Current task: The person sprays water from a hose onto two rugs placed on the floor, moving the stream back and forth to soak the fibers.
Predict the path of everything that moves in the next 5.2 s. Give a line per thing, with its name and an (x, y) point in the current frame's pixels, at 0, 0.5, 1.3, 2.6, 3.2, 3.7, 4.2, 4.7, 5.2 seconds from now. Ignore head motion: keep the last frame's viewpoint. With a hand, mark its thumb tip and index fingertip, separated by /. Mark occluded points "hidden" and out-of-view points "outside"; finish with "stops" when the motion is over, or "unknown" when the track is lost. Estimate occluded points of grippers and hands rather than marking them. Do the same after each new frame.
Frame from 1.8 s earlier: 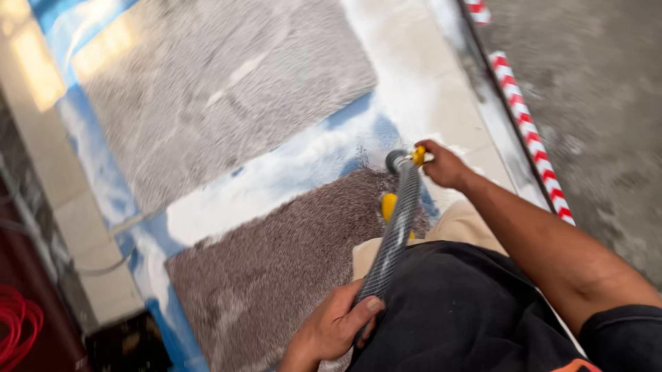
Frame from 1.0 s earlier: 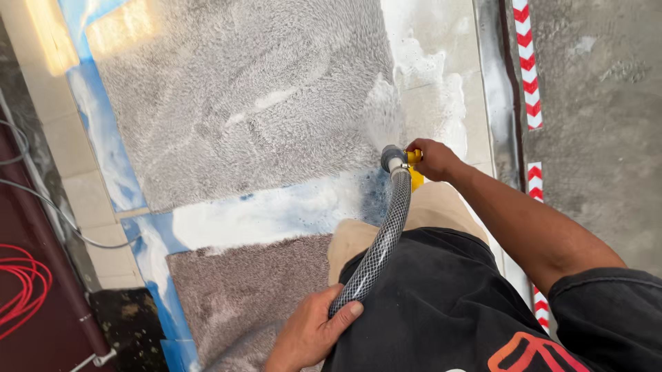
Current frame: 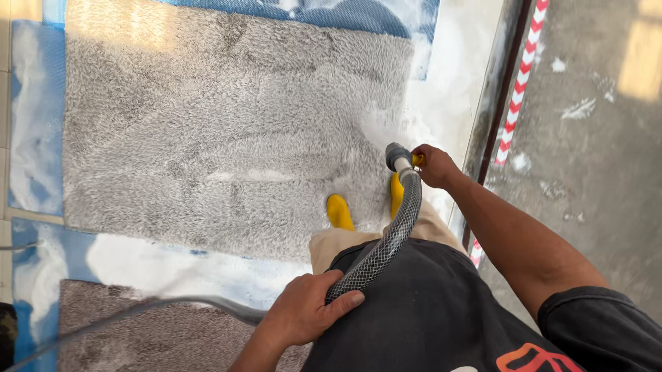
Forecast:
grey braided hose with yellow-valve nozzle: (396, 236) (461, 124) (488, 108) (464, 208) (436, 245) (439, 322) (437, 354) (394, 359) (363, 355)
left hand: (362, 295)/(340, 292) (465, 104)/(428, 134) (522, 139)/(485, 164) (511, 303)/(494, 304) (462, 344)/(450, 344) outside outside outside outside
right hand: (416, 170)/(415, 155) (449, 99)/(441, 87) (439, 74)/(420, 68) (393, 171)/(395, 173) (384, 230)/(381, 232) (389, 253)/(373, 256) (382, 286)/(371, 280) (363, 284)/(352, 283) (322, 294)/(304, 294)

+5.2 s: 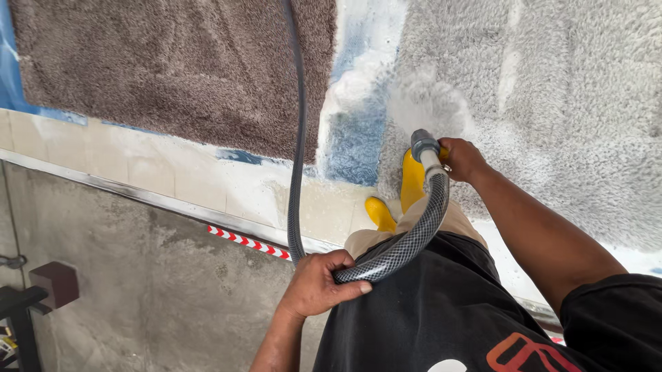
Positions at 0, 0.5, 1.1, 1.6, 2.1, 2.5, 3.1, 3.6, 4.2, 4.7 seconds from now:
grey braided hose with yellow-valve nozzle: (420, 236) (422, 224) (402, 224) (381, 258) (382, 255) (394, 242) (407, 204) (403, 224) (398, 208) (374, 220)
left hand: (369, 287)/(352, 276) (374, 291)/(353, 273) (348, 301)/(338, 280) (310, 332)/(305, 308) (325, 323)/(318, 314) (341, 303)/(336, 289) (377, 262)/(358, 265) (382, 257)/(357, 263) (371, 258)/(350, 262) (353, 270)/(332, 274)
right hand: (438, 173)/(435, 151) (412, 127)/(416, 104) (427, 85)/(423, 58) (411, 144)/(412, 117) (414, 190)/(405, 174) (398, 179)/(395, 172) (437, 115)/(440, 93) (429, 179)/(428, 169) (422, 127)/(421, 106) (380, 129)/(376, 110)

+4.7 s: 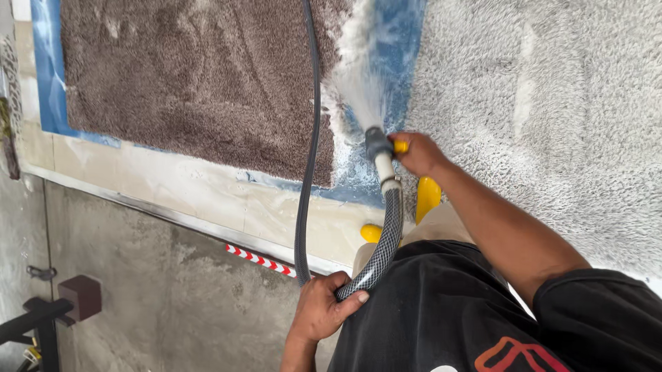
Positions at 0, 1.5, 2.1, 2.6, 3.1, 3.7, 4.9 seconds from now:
grey braided hose with yellow-valve nozzle: (387, 245) (332, 217) (355, 217) (360, 222) (377, 234) (392, 241) (402, 224)
left hand: (366, 294)/(346, 297) (273, 228)/(268, 236) (307, 232)/(294, 238) (309, 234)/(294, 247) (335, 243)/(318, 250) (367, 251)/(344, 254) (361, 245)/(349, 254)
right hand: (393, 157)/(389, 139) (388, 194)/(393, 181) (418, 186)/(431, 170) (425, 204)/(433, 192) (448, 213)/(454, 202) (462, 226)/(464, 217) (481, 188)/(484, 172)

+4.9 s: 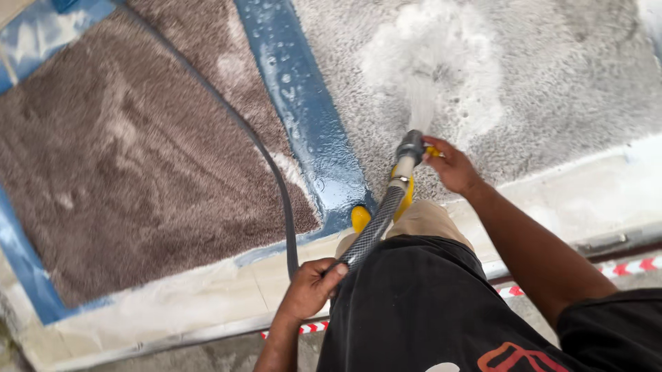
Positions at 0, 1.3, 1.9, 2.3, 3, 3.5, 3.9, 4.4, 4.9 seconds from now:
grey braided hose with yellow-valve nozzle: (376, 226) (352, 292) (357, 291) (385, 279) (500, 234) (489, 234) (485, 254) (474, 262) (486, 258)
left hand: (346, 268)/(344, 282) (312, 333)/(298, 330) (323, 328)/(315, 331) (356, 311)/(332, 313) (490, 274)/(452, 274) (473, 267)/(441, 267) (462, 284)/(433, 283) (453, 291)/(427, 287) (465, 293)/(436, 288)
right hand: (426, 155)/(422, 141) (416, 261)/(421, 238) (430, 241)/(437, 221) (447, 254)/(458, 234) (562, 177)/(573, 153) (565, 199)/(574, 183) (570, 225)/(583, 212) (551, 246)/(564, 235) (578, 219)/(588, 207)

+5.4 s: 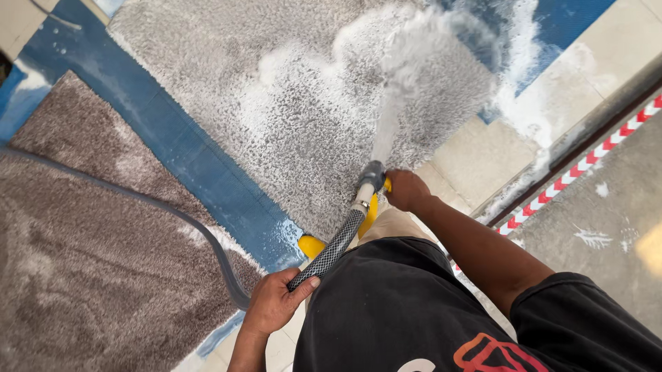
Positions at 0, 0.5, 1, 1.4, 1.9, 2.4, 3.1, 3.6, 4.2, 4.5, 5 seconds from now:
grey braided hose with yellow-valve nozzle: (337, 244) (348, 224) (305, 149) (285, 134) (299, 85) (313, 42) (309, 101) (312, 132) (274, 134) (242, 129) (184, 97)
left hand: (318, 278)/(300, 292) (331, 258)/(314, 268) (278, 175)/(274, 193) (245, 142)/(245, 166) (275, 73)/(268, 112) (298, 11)/(295, 60) (296, 92)/(306, 129) (304, 138)/(316, 175) (259, 135)/(279, 178) (222, 126)/(242, 165) (152, 88)/(186, 124)
right hand: (386, 192)/(386, 180) (389, 162)/(390, 148) (357, 76)/(353, 60) (334, 92)/(332, 79) (330, 53)/(327, 45) (332, 17)/(328, 7) (323, 68)/(323, 66) (319, 93)/(299, 65) (281, 136)/(261, 125) (251, 128)/(235, 125) (198, 95)/(185, 96)

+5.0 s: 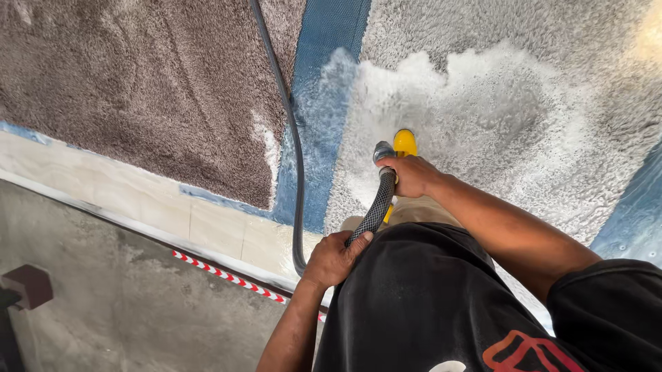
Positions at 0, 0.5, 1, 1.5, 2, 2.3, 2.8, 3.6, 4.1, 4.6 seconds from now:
grey braided hose with yellow-valve nozzle: (379, 207) (370, 189) (330, 192) (289, 216) (255, 256) (269, 257) (291, 206) (287, 206) (270, 208) (270, 204)
left hand: (370, 233)/(356, 250) (359, 220)/(348, 241) (320, 212)/(311, 238) (274, 238)/(271, 255) (222, 292)/(221, 301) (228, 297)/(229, 300) (271, 238)/(271, 256) (256, 251)/(260, 265) (235, 266)/(248, 263) (228, 256)/(238, 263)
right hand: (388, 189)/(379, 164) (387, 169)/(382, 135) (395, 193)/(401, 171) (376, 203)/(389, 188) (383, 105)/(387, 96) (392, 101)/(396, 90) (355, 123)/(356, 124) (331, 119)/(341, 103) (323, 100)/(332, 84) (325, 114)/(333, 99)

